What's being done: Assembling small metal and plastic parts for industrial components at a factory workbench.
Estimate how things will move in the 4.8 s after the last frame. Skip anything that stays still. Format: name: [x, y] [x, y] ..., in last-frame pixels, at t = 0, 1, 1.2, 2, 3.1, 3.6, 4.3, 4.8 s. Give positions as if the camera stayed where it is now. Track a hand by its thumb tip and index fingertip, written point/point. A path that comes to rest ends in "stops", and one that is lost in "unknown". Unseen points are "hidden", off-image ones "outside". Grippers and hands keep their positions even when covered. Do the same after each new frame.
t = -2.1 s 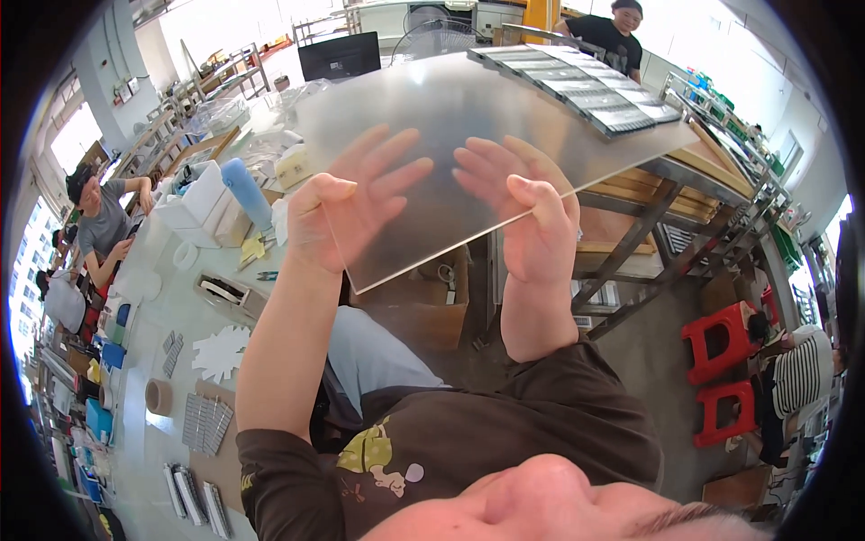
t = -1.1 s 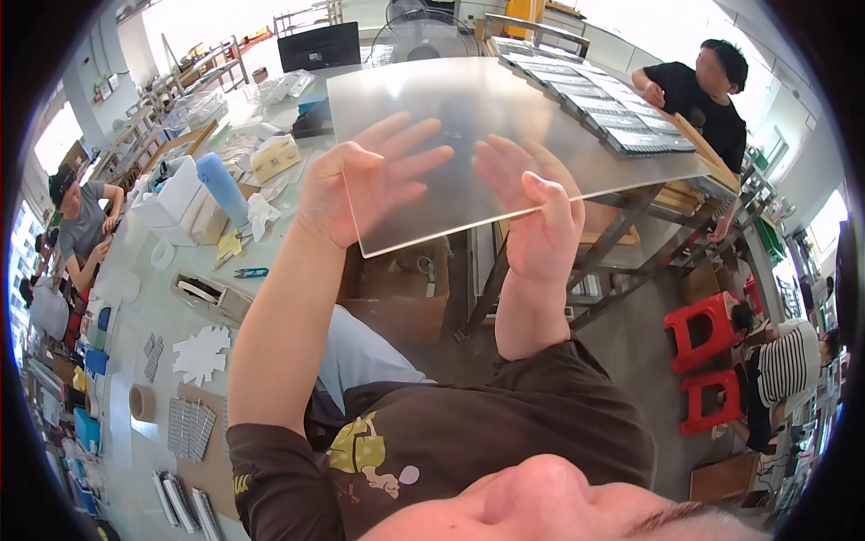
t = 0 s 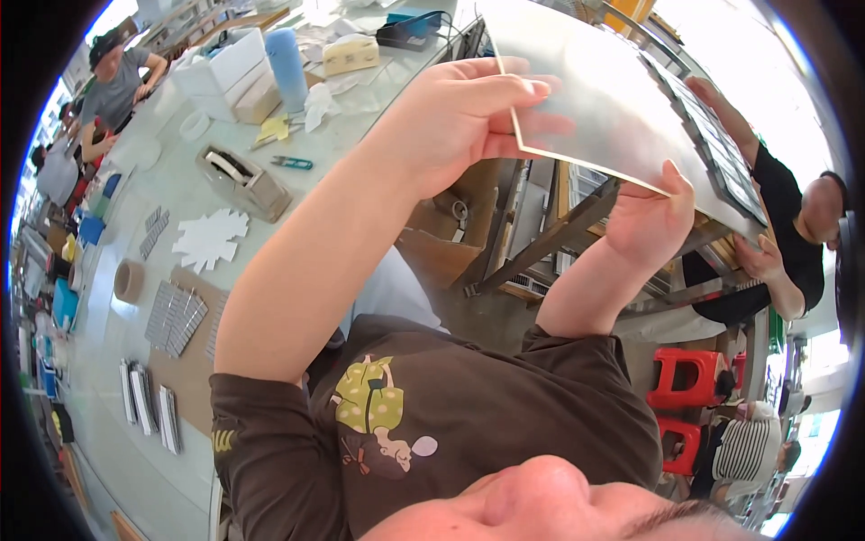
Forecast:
clear acrylic sheet loaded with metal strips: [615, 115] [711, 98] [722, 80] hidden hidden hidden hidden hidden
left hand: [534, 81]/[551, 77] [447, 142]/[459, 119] [367, 226]/[379, 193] [260, 398]/[251, 390] [243, 379]/[228, 371] stops
right hand: [672, 165]/[650, 121] [719, 122]/[706, 105] [661, 104]/[652, 85] [281, 283]/[271, 278] [245, 364]/[230, 360] stops

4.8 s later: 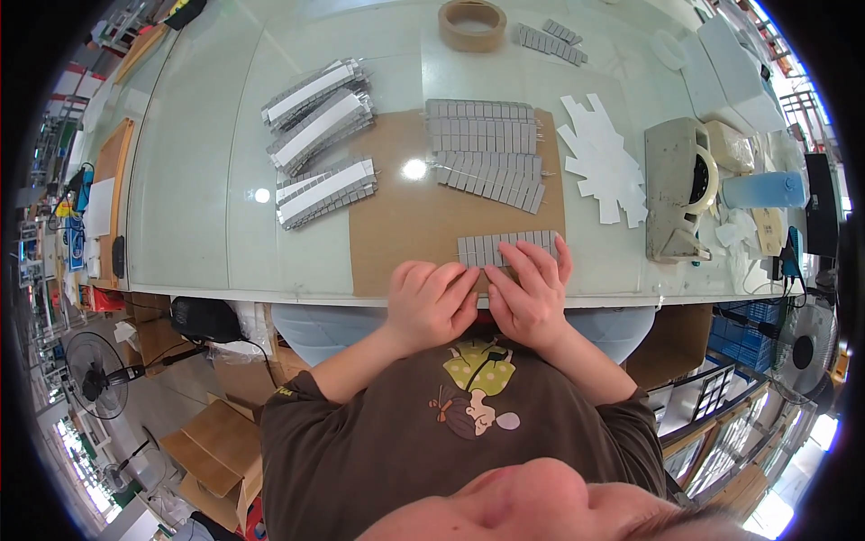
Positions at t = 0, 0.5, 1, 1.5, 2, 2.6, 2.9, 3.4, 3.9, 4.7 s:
left hand: [469, 294]/[473, 273] [474, 296]/[479, 272] [484, 302]/[487, 270] [475, 302]/[484, 279] [509, 303]/[514, 269] [512, 306]/[519, 266] [512, 305]/[519, 268] [527, 306]/[533, 269] [528, 306]/[536, 266] [529, 309]/[539, 265]
right hand: [496, 288]/[492, 269] [502, 287]/[500, 267] [502, 284]/[501, 267] [541, 279]/[539, 262] [536, 280]/[533, 263] [536, 280]/[533, 263] [538, 280]/[534, 264] [552, 278]/[551, 263] stops

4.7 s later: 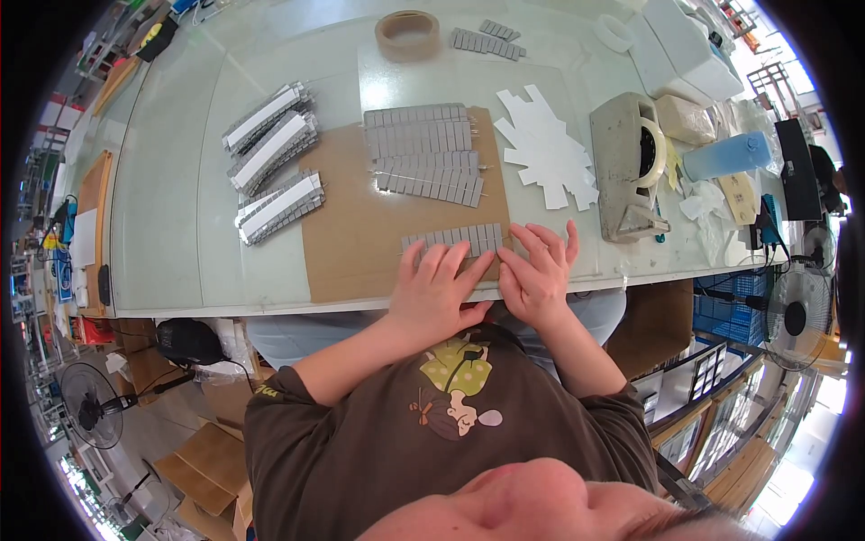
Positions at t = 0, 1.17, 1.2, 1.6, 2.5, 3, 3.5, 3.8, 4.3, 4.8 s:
white paper strip: hidden hidden hidden hidden hidden [559, 193] [551, 232] [562, 239] [458, 242] [492, 248]
left hand: [484, 303]/[487, 257] [481, 303]/[480, 263] [480, 303]/[479, 264] [483, 302]/[479, 262] [466, 296]/[459, 264] [448, 302]/[451, 276] [414, 298]/[414, 277] [416, 297]/[416, 272] [421, 293]/[416, 264] [425, 298]/[411, 259]
right hand: [507, 267]/[504, 253] [505, 269]/[501, 254] [505, 269]/[501, 254] [503, 270]/[498, 253] [481, 276]/[475, 256] [530, 236]/[543, 209] [544, 288]/[552, 265] [582, 282]/[583, 273] [510, 231]/[509, 224] [541, 236]/[540, 228]

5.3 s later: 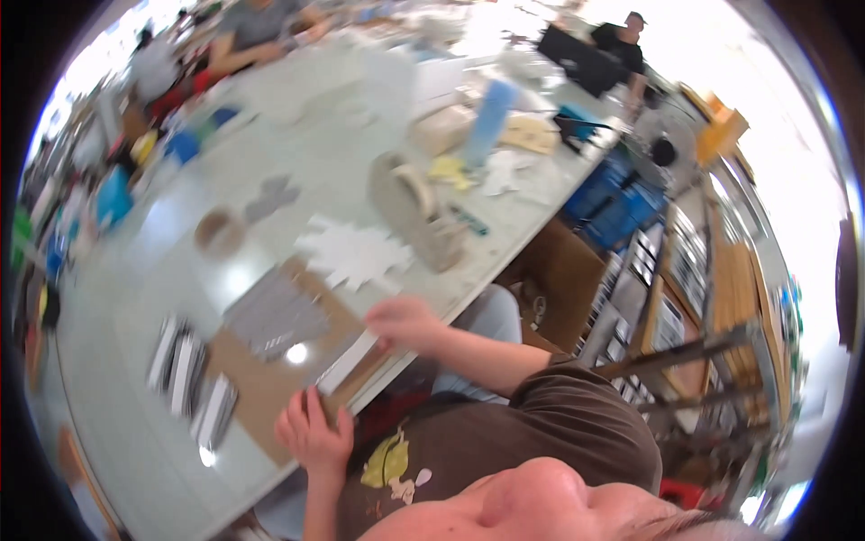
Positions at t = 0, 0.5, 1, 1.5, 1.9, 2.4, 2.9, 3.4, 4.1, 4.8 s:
white paper strip: [347, 361] [358, 362] [377, 345] [375, 344] [373, 343] [353, 364] [355, 366] [356, 365] [351, 368] [365, 358]
left hand: [342, 411]/[313, 390] [343, 406]/[319, 384] [356, 403]/[331, 384] stops
right hand: [373, 325]/[367, 321] [371, 331]/[366, 328] [399, 314]/[394, 307] unknown

